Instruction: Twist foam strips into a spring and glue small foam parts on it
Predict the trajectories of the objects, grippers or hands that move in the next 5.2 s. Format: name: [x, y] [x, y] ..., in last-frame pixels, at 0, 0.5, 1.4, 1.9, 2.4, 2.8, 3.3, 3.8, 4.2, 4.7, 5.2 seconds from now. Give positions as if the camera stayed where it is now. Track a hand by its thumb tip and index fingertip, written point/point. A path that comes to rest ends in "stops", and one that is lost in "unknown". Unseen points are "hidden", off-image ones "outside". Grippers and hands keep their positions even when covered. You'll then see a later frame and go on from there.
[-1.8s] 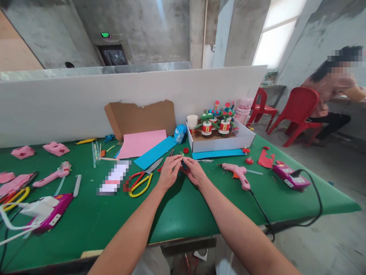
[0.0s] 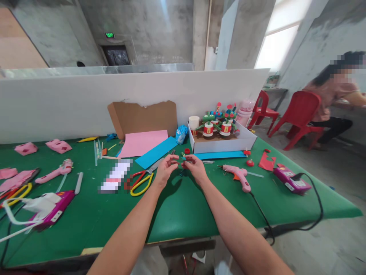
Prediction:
dark green twisted foam spring: [182, 171] [182, 171] [182, 171] [182, 171] [182, 171] [182, 171] [182, 171] [182, 171] [184, 171] [184, 164] [183, 159]
left hand: [179, 164]/[178, 159] [179, 161]/[177, 160] [179, 162]/[181, 159] [178, 163]/[181, 163] [176, 159]/[177, 157] [180, 164]/[181, 160] [179, 161]/[177, 157] [172, 162]/[172, 159] [167, 163]/[174, 163] [166, 165]/[169, 159] [184, 162]/[181, 158]
right hand: [182, 161]/[184, 158] [181, 162]/[180, 158] [179, 163]/[182, 160] [179, 162]/[181, 162] [183, 158]/[185, 159] [183, 157]/[182, 161] [179, 163]/[180, 161] [190, 156]/[191, 157] [184, 175]/[180, 175] [195, 156]/[192, 156] [200, 154]/[196, 153]

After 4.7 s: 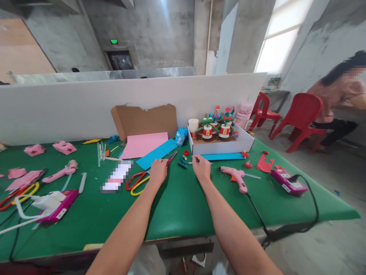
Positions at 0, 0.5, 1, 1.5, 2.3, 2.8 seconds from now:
dark green twisted foam spring: [182, 165] [182, 161] [177, 159] [180, 160] hidden hidden
left hand: [166, 166]/[168, 161] [183, 164]/[181, 160] [177, 159]/[177, 158] [176, 157]/[180, 156] [181, 156]/[184, 155] [178, 157]/[179, 161]

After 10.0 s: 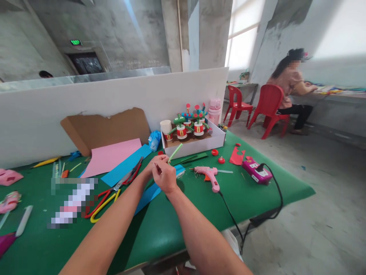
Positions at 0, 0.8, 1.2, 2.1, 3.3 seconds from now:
light green foam strip: [175, 152] [170, 151] [160, 154] [159, 160] [166, 158]
left hand: [171, 157]/[167, 163] [166, 160]/[160, 163] [157, 157]/[155, 165] [157, 163]/[152, 171] [163, 162]/[157, 171]
right hand: [155, 165]/[151, 165] [154, 164]/[151, 167] [168, 154]/[167, 149] [163, 156]/[160, 158] [159, 157]/[160, 160]

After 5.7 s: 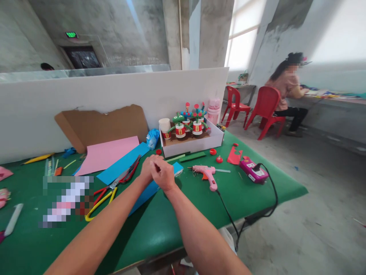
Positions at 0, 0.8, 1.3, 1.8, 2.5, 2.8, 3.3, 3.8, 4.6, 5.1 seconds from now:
long narrow blue foam strip: [153, 188] [152, 188] [167, 160] [172, 159] [178, 159] [174, 161] stops
left hand: [166, 163]/[160, 166] [152, 192]/[147, 188] [159, 166]/[157, 167] unknown
right hand: [151, 162]/[150, 169] [151, 162]/[154, 173] [151, 163]/[152, 171] [152, 162]/[153, 170] [156, 159]/[156, 167] [167, 158]/[162, 165] [167, 198]/[170, 207] [167, 199]/[170, 209] [182, 185]/[177, 192] [159, 262]/[157, 229]

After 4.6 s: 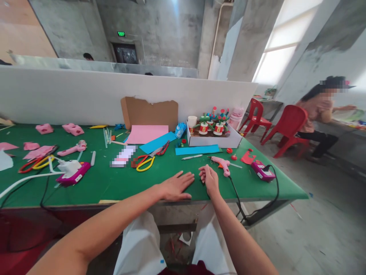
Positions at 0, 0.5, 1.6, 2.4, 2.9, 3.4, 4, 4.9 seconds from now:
left hand: [191, 199]/[196, 180] [173, 215]/[177, 189] [178, 184]/[191, 181] [175, 188]/[173, 194] [177, 195]/[176, 199] [174, 186]/[172, 192] [176, 188]/[175, 195] [171, 192]/[165, 185]
right hand: [207, 163]/[199, 170] [185, 204]/[183, 188] [179, 177]/[176, 168] [177, 190]/[179, 192] [174, 196]/[179, 199] [183, 182]/[185, 188] [175, 188]/[177, 192] [180, 189]/[183, 193]

